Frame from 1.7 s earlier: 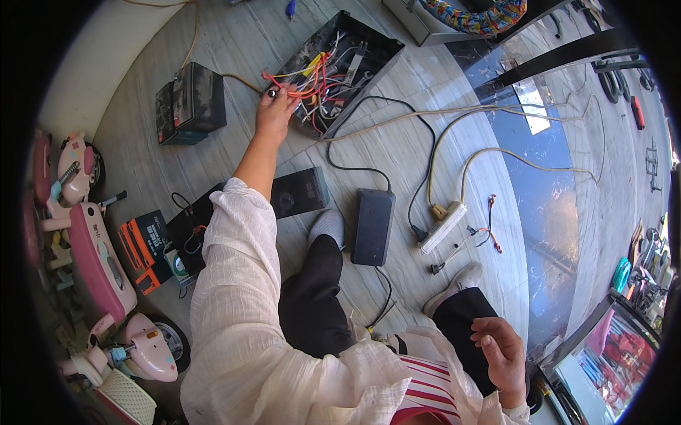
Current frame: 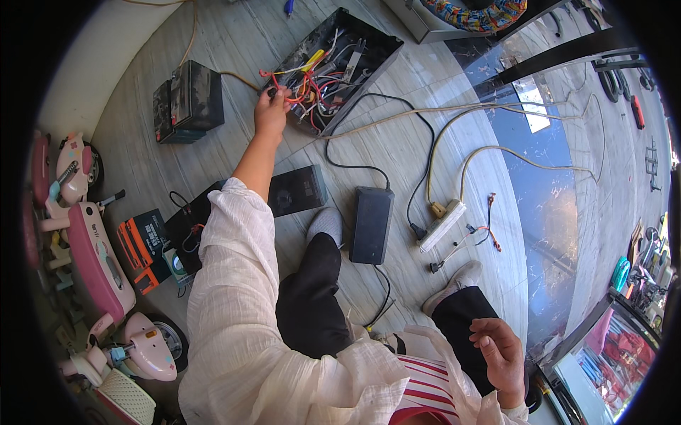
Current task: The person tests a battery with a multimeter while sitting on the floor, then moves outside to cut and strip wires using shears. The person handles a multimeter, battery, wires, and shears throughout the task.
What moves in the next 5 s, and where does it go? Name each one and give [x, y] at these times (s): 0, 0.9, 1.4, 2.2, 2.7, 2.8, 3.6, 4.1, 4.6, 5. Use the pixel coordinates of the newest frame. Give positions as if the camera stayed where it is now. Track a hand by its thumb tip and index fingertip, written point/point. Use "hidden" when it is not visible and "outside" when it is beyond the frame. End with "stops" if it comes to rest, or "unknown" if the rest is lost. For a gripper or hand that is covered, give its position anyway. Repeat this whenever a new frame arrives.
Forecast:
red wire with terminals: [297, 98] [339, 88] stops
white wire with terminals: hidden [311, 79] [304, 81] [296, 84] [291, 84] [291, 83] [265, 60] [304, 52] [320, 49] [320, 49]
left hand: [280, 90]/[284, 87] [317, 120]/[317, 116] [292, 90]/[300, 82] [295, 96]/[292, 92] [288, 100]/[286, 92] [287, 98]/[290, 93] [254, 90]/[260, 87] [304, 88]/[308, 86] [323, 102]/[319, 95] [312, 95]/[310, 89]

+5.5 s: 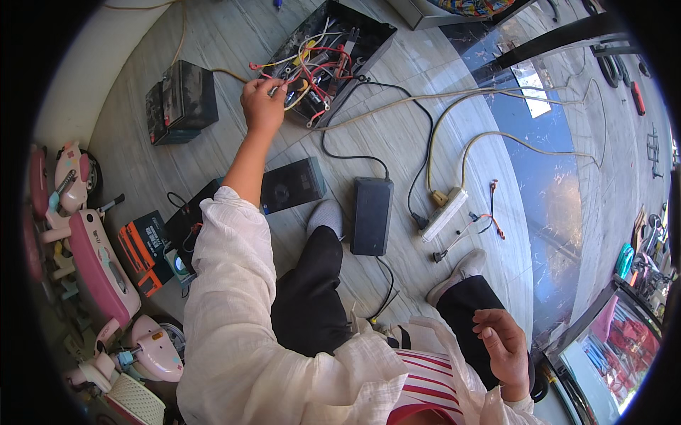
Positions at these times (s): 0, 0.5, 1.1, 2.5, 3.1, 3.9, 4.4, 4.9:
cream wire with ring terminals: [298, 100] [301, 119] [300, 126] [374, 409] [373, 401] [421, 417] [442, 410] [434, 363]
left hand: [281, 84]/[277, 81] [280, 90]/[282, 87] [278, 89]/[282, 87] outside/[411, 416] [373, 414]/[387, 406] outside [465, 415]/[465, 408] [418, 317]/[421, 327]
right hand: [485, 329]/[480, 318] [484, 329]/[479, 319] [483, 332]/[480, 321] [417, 395]/[407, 387] [411, 388]/[398, 384] [398, 343]/[401, 335] [367, 321]/[372, 320] [385, 310]/[386, 314]

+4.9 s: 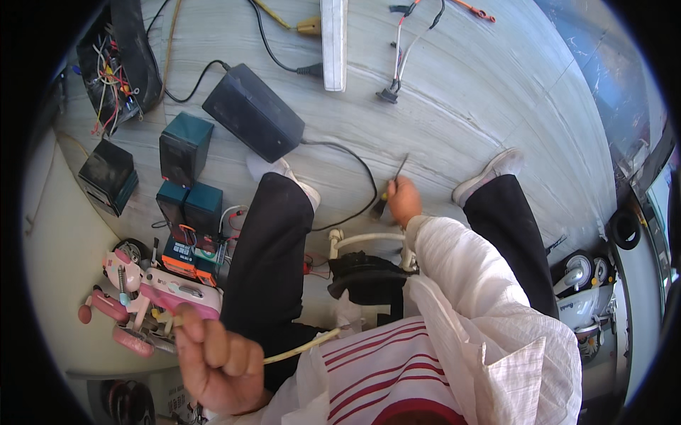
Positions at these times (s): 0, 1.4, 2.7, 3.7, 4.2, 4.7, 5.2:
cream wire with ring terminals: [282, 356] [365, 291] outside hidden hidden hidden hidden
round black rolling stool: [369, 274] [611, 76] hidden hidden hidden hidden hidden
yellow and black screwdriver: [389, 189] [429, 195] [429, 195] hidden hidden hidden hidden
left hand: [173, 328]/[195, 332] [336, 250]/[350, 254] outside unknown
right hand: [389, 183]/[395, 186] [613, 140]/[597, 122] [506, 317]/[524, 291] unknown

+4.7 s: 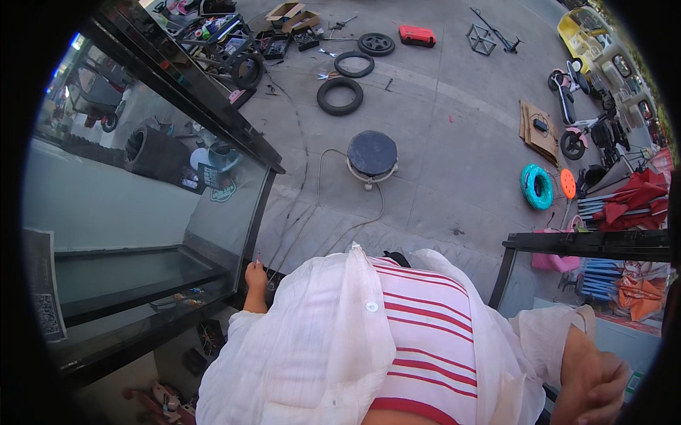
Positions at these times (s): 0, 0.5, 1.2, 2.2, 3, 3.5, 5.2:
cream wire with ring terminals: [259, 260] [283, 217] [259, 152] [252, 141] [248, 109] [232, 76] [291, 67]
left hand: [259, 263]/[260, 268] [282, 216]/[285, 221] [255, 158]/[258, 162] [253, 142]/[256, 146] [251, 106]/[252, 112] [233, 75]/[234, 79] [290, 66]/[289, 67]

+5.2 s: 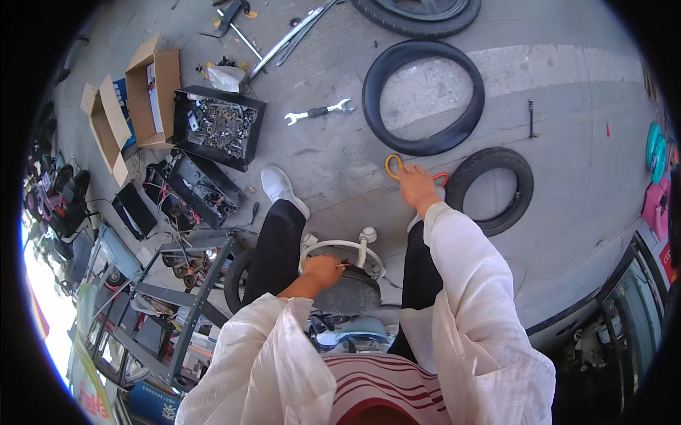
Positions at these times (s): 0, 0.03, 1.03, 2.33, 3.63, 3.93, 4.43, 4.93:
cream wire with ring terminals: [343, 265] [345, 266] hidden [285, 306] [220, 253] [193, 225] [240, 263] [243, 269]
shears with orange and yellow handles: [410, 171] [407, 172] [324, 173] [321, 363] [268, 329] [270, 312] [260, 313] [261, 322]
left hand: [341, 268]/[333, 263] [344, 272]/[337, 266] [366, 206]/[365, 200] [296, 315]/[310, 302] [215, 251]/[233, 246] [196, 235]/[207, 219] [228, 245]/[233, 233] [228, 258]/[233, 212]
right hand: [399, 180]/[399, 171] [397, 179]/[395, 170] [389, 128]/[381, 122] [304, 282]/[311, 225] [259, 245]/[278, 211] [261, 265]/[293, 227] [257, 277]/[288, 244] [260, 283]/[291, 256]

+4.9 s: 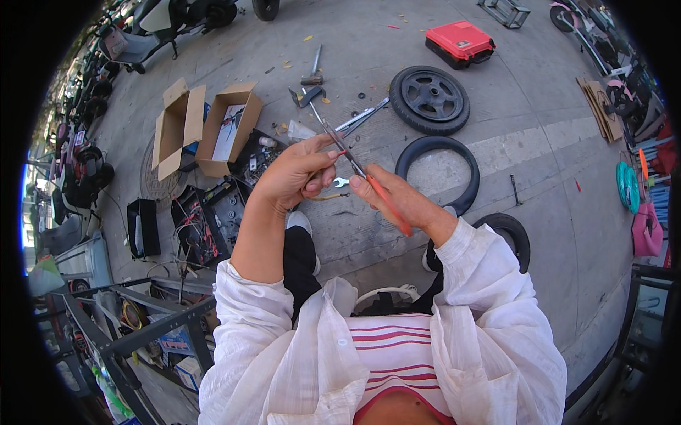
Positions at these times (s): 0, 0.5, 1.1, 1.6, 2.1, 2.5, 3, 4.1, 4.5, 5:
cream wire with ring terminals: [319, 198] [300, 202] [308, 201] [315, 202] [317, 207] [332, 215] [337, 194] [340, 155] [357, 146] [366, 154]
shears with orange and yellow handles: [364, 176] [359, 185] [361, 187] [363, 185] [365, 188] [372, 188] [396, 155] [415, 132] [408, 130] [424, 134]
left hand: [335, 152]/[343, 139] [330, 165]/[351, 148] [337, 164]/[353, 146] [338, 163]/[353, 145] [342, 179]/[356, 162] [350, 163]/[353, 165] [326, 145]/[337, 147] [228, 135]/[235, 133] [344, 160]/[347, 136] [356, 162]/[357, 163]
right hand: [352, 182]/[369, 193] [359, 185]/[362, 213] [365, 175]/[363, 212] [365, 174]/[366, 210] [375, 171]/[369, 213] [377, 167]/[371, 209] [370, 164]/[383, 168] [397, 146]/[400, 144] [391, 144]/[391, 139] [399, 149]/[393, 140]

